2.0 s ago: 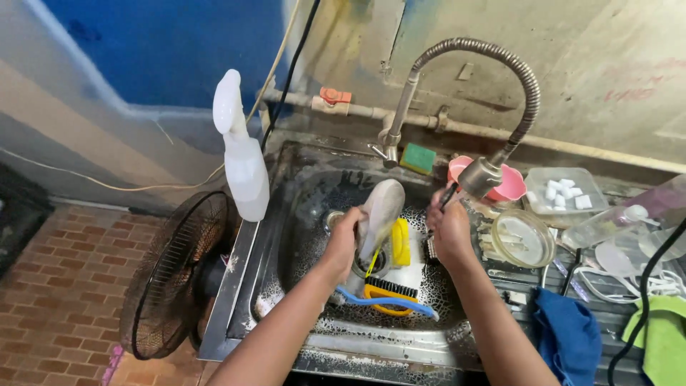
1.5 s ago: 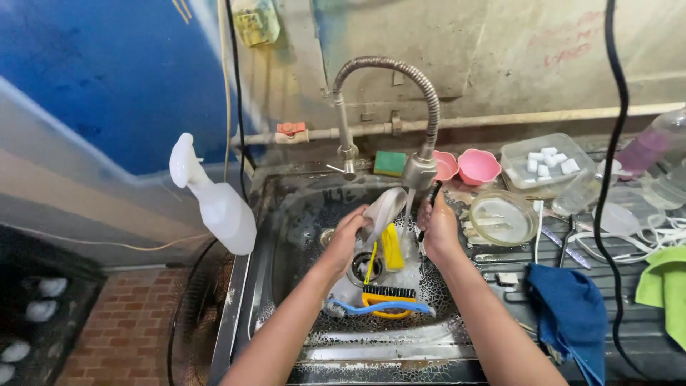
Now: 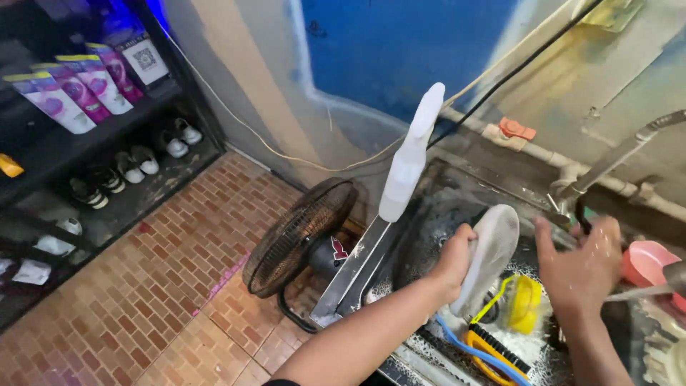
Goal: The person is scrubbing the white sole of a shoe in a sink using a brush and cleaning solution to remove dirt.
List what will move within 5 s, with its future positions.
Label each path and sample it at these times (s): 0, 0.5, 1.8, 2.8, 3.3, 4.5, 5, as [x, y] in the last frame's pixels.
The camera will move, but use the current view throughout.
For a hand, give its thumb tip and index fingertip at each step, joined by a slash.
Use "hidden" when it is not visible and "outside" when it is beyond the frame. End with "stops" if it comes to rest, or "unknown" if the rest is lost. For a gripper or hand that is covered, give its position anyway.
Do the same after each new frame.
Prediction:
white shoe: [488, 257] [488, 271] [508, 268] [510, 278] [515, 281] [521, 285] [520, 287]
small black brush: [582, 217] [560, 252] [524, 248] [531, 249] [532, 249] [547, 252] [535, 252]
left hand: [473, 230]/[478, 250] [480, 238]/[489, 250] [512, 233]/[519, 252] [515, 229]/[527, 249] [519, 231]/[529, 255] [526, 239]/[538, 262] [520, 238]/[535, 263]
right hand: [543, 219]/[579, 235] [549, 271]/[558, 255] [541, 248]/[525, 279] [554, 243]/[540, 275] [560, 244]/[546, 273] [577, 250]/[558, 276] [564, 250]/[552, 277]

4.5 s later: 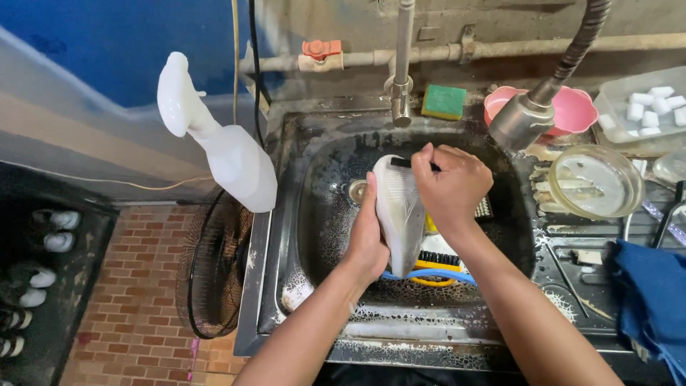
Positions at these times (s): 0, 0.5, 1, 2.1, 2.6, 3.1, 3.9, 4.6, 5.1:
small black brush: [411, 164] [403, 170] [395, 172] [399, 175] [399, 171] [410, 168] [400, 174] [417, 166] [420, 166]
left hand: [376, 169]/[409, 178] [374, 169]/[409, 180] [369, 167]/[405, 178] [371, 170]/[408, 177] [380, 170]/[410, 182] [385, 170]/[414, 184] [380, 172]/[411, 186] [373, 165]/[409, 189] [387, 179]/[412, 201]
right hand: [434, 147]/[431, 182] [426, 152]/[429, 186] [417, 155]/[420, 189] [419, 153]/[427, 194] [422, 152]/[423, 189] [431, 149]/[439, 188] [420, 154]/[426, 193] [440, 148]/[440, 191] [440, 145]/[448, 188]

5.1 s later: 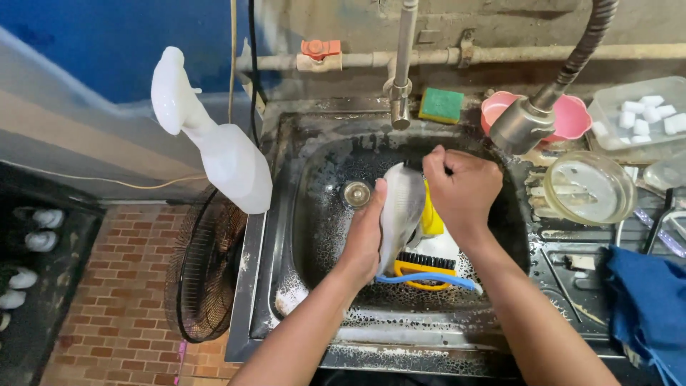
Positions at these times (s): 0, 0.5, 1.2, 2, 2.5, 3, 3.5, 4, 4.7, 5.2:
white shoe: [400, 217] [401, 226] [387, 225] [389, 233] [381, 230] [387, 240] stops
small black brush: [420, 168] [412, 169] [396, 209] [400, 205] [392, 211] [397, 219] [390, 231] [383, 237] [408, 181] [402, 192]
left hand: [387, 181]/[411, 204] [386, 169]/[410, 200] [376, 176]/[400, 195] [385, 178]/[412, 195] [373, 172]/[397, 192] [387, 183]/[406, 201] [383, 183]/[401, 204] [376, 183]/[394, 202] [376, 176]/[402, 201] [384, 181]/[406, 205]
right hand: [441, 148]/[447, 191] [431, 150]/[444, 188] [402, 183]/[423, 209] [400, 183]/[420, 200] [393, 188]/[412, 205] [397, 191]/[419, 213] [386, 201]/[413, 220] [379, 206]/[407, 227] [415, 155]/[436, 183] [405, 166]/[428, 190]

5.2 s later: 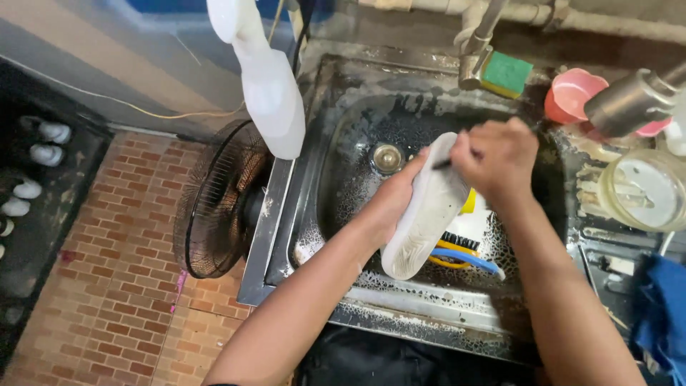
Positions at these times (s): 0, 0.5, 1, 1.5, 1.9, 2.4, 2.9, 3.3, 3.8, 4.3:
white shoe: [428, 207] [426, 206] [421, 200] [421, 186] [423, 184] [429, 190] [441, 186] [449, 198] [431, 165] [489, 163]
small black brush: [448, 163] [438, 180] [422, 203] [437, 160] [455, 142] [474, 133] [486, 138] [483, 135] [479, 110] [586, 155]
metal faucet lever: [477, 66] [477, 66] [477, 66] [477, 66] [477, 66] [477, 66] [477, 66] [477, 66] [469, 69] [446, 72]
left hand: [439, 146]/[456, 178] [439, 148]/[452, 176] [421, 143]/[441, 170] [412, 133]/[433, 150] [412, 130]/[440, 148] [425, 136]/[448, 153] [432, 135]/[463, 161] [443, 153]/[462, 172] [401, 142]/[426, 147] [456, 138]/[471, 148]
right hand: [458, 134]/[478, 164] [448, 152]/[466, 182] [430, 168]/[456, 202] [457, 139]/[462, 179] [479, 124]/[484, 161] [497, 111]/[500, 151] [520, 121]/[512, 162] [515, 114]/[511, 159] [483, 85]/[479, 47] [595, 125]/[582, 171]

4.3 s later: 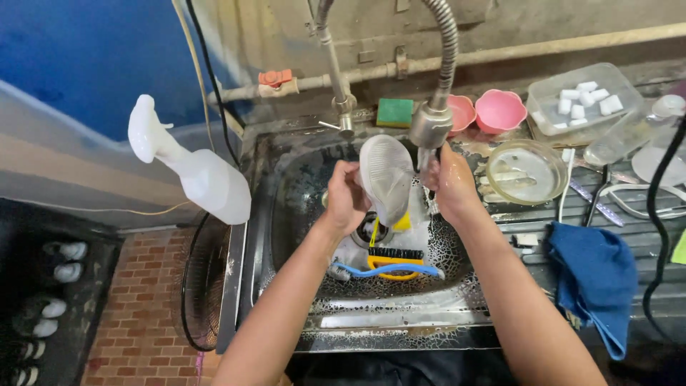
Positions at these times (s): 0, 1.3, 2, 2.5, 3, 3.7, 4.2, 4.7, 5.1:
white shoe: [387, 180] [313, 196] [339, 208] [334, 208] [329, 203] [329, 203] [324, 205] [328, 205] [335, 206]
small black brush: [437, 157] [329, 130] [522, 183] [406, 168] [327, 173] [334, 170] [331, 173] [337, 165] [343, 162]
left hand: [356, 169]/[369, 173] [281, 180]/[300, 178] [303, 178]/[350, 177] [293, 180]/[338, 177] [303, 182]/[336, 182] [297, 176]/[335, 175] [296, 175]/[335, 178] [301, 169]/[337, 180] [308, 172]/[343, 189]
right hand: [435, 134]/[439, 169] [328, 111]/[318, 128] [530, 188]/[526, 182] [425, 152]/[427, 183] [340, 161]/[343, 194] [348, 157]/[347, 188] [346, 155]/[349, 188] [354, 149]/[355, 180] [357, 147]/[361, 180]

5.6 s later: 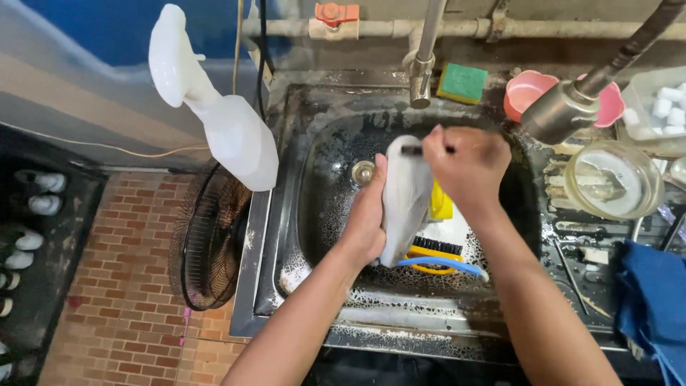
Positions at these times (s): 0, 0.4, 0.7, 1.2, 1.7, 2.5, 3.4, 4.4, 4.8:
white shoe: [405, 199] [391, 204] [384, 202] [376, 199] [384, 216] [370, 203] [374, 203] [375, 206] [369, 206]
small black brush: [419, 150] [417, 169] [393, 219] [387, 222] [384, 239] [376, 261] [380, 235] [369, 264] [371, 257]
left hand: [385, 154]/[412, 180] [372, 144]/[392, 165] [354, 148]/[380, 174] [344, 145]/[374, 172] [376, 159]/[392, 183] [357, 150]/[378, 180] [364, 154]/[386, 176] [367, 155]/[390, 179] [359, 155]/[385, 181]
right hand: [440, 125]/[448, 166] [424, 155]/[441, 181] [397, 189]/[422, 216] [383, 193]/[411, 221] [380, 205]/[411, 226] [364, 228]/[402, 248] [380, 203]/[413, 221] [360, 229]/[398, 244] [368, 225]/[406, 240]

